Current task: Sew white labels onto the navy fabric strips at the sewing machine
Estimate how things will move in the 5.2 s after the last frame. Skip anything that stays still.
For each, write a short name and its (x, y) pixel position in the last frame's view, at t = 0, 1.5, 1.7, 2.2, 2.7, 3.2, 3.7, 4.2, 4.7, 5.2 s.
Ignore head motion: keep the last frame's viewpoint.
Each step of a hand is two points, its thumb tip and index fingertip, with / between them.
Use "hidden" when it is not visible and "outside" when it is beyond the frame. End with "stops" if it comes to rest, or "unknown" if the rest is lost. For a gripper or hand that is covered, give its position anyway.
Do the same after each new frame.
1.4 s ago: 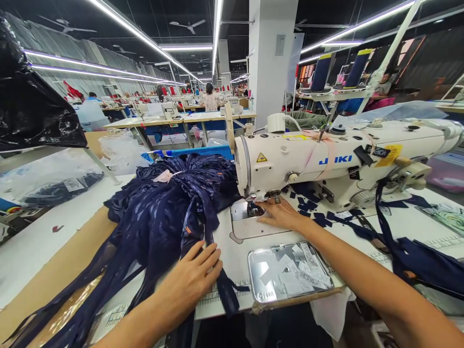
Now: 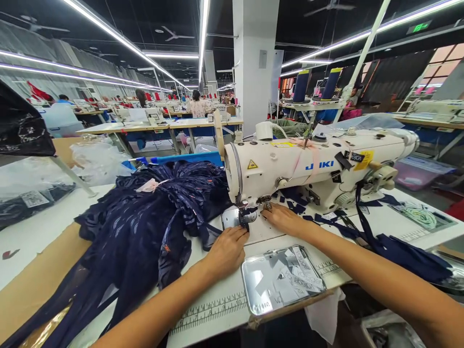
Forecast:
navy fabric piece with straps: (209, 235) (212, 236) (211, 234) (210, 235) (210, 235) (213, 235) (214, 232) (203, 231) stops
left hand: (240, 247)/(250, 237) (240, 247)/(247, 243) (240, 246)/(247, 243) (238, 246)/(248, 240) (242, 240)/(248, 230) (244, 238)/(249, 229) (244, 233)/(249, 225) (234, 234)/(246, 229) (232, 233)/(244, 225) (230, 238)/(243, 227)
right hand: (269, 214)/(266, 218) (247, 222)/(249, 226) (248, 222)/(249, 226) (250, 228)/(248, 230) (253, 222)/(244, 221) (254, 221)/(244, 220) (256, 220)/(245, 216) (251, 223)/(245, 221) (251, 223)/(245, 226) (251, 226)/(245, 227)

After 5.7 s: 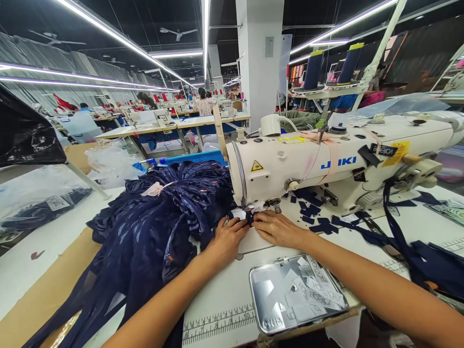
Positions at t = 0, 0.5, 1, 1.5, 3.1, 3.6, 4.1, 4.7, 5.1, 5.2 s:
navy fabric piece with straps: (207, 232) (206, 220) (204, 214) (205, 213) (222, 213) hidden hidden hidden hidden hidden
navy fabric piece with straps: hidden hidden hidden hidden (182, 253) (196, 214) (201, 225) (212, 232) (208, 234) (211, 236)
left hand: (236, 237)/(251, 229) (233, 229)/(248, 222) (232, 225)/(239, 215) (234, 220)/(243, 212) (184, 294)/(200, 278) (200, 242)/(208, 230) (209, 264)/(216, 271) (254, 269)/(248, 272) (252, 266)/(246, 275) (257, 263)/(246, 270)
right hand: (258, 229)/(252, 229) (258, 218)/(252, 219) (258, 215)/(254, 218) (257, 219)/(256, 221) (256, 231)/(252, 234) (207, 196)/(208, 193) (259, 231)/(261, 229) (276, 230)/(275, 229) (276, 226)/(273, 229) (278, 225)/(275, 229)

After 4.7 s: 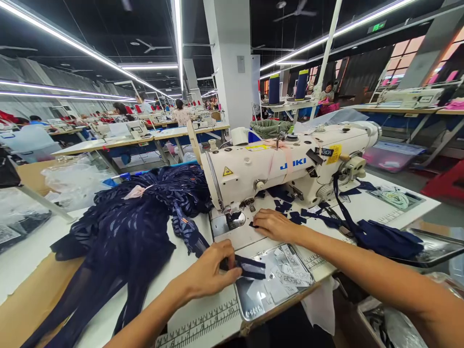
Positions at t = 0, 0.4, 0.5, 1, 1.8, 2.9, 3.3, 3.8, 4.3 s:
left hand: (235, 267)/(229, 270) (233, 265)/(228, 274) (238, 261)/(227, 269) (232, 246)/(238, 248) (226, 260)/(237, 252) (228, 254)/(239, 248) (229, 251)/(238, 244) (230, 246)/(237, 241) (230, 243)/(237, 236)
right hand: (255, 229)/(254, 229) (256, 226)/(253, 230) (257, 225)/(255, 229) (251, 224)/(252, 224) (238, 225)/(240, 229) (241, 232)/(237, 234) (244, 227)/(234, 229) (245, 226)/(234, 226) (246, 223)/(234, 223)

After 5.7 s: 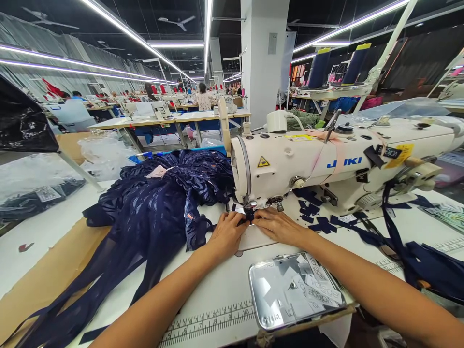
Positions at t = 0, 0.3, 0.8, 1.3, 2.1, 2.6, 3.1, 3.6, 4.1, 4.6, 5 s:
navy fabric piece with straps: (196, 228) (196, 227) (196, 227) (196, 220) (201, 210) (202, 209) (202, 207) (201, 208) (202, 211) stops
left hand: (237, 231)/(251, 225) (237, 233)/(250, 227) (234, 232)/(250, 225) (231, 225)/(247, 218) (232, 220)/(244, 212) stops
right hand: (259, 225)/(251, 225) (258, 226)/(252, 226) (257, 226)/(251, 225) (257, 212)/(251, 215) (257, 216)/(252, 216) stops

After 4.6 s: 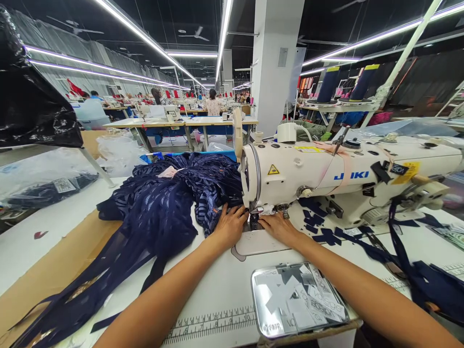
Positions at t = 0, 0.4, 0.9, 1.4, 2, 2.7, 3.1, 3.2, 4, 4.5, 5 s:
navy fabric piece with straps: (208, 213) (208, 214) (207, 220) (209, 222) (214, 221) (215, 221) (215, 222) (215, 222) (215, 221) (215, 222) (209, 212)
left hand: (237, 222)/(249, 216) (237, 223)/(249, 216) (240, 219)/(243, 209) (246, 225)/(251, 217) (245, 231)/(255, 228) (248, 234)/(256, 226) (249, 234)/(257, 224) (249, 234)/(257, 223) (250, 233)/(257, 223) (252, 234)/(257, 223) (235, 214)/(239, 202)
right hand: (260, 221)/(257, 219) (260, 221)/(257, 220) (261, 221)/(255, 219) (262, 220)/(258, 221) (265, 221)/(262, 225) (265, 220)/(264, 224) (263, 216)/(258, 216) (265, 215)/(258, 216) (268, 212)/(268, 216) (270, 212)/(270, 215) (261, 222)/(257, 223)

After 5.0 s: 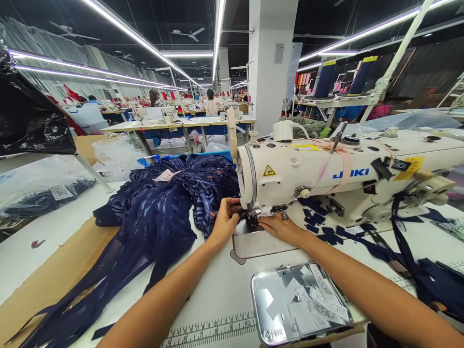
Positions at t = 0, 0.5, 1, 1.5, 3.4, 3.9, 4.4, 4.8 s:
navy fabric piece with straps: (207, 215) (205, 211) (209, 206) (210, 204) (210, 203) (211, 203) (210, 207) (202, 229)
left hand: (234, 216)/(238, 204) (243, 213)/(247, 207) (243, 207)/(248, 204) (246, 207)/(248, 204) (249, 203)/(247, 205) (249, 203)/(247, 205) (246, 202)/(252, 203) (168, 260)/(186, 246)
right hand: (260, 223)/(257, 224) (260, 223)/(256, 225) (260, 223)/(257, 225) (260, 224)/(259, 227) (269, 221)/(263, 222) (269, 220)/(263, 220) (265, 224)/(264, 222) (262, 227)/(257, 221)

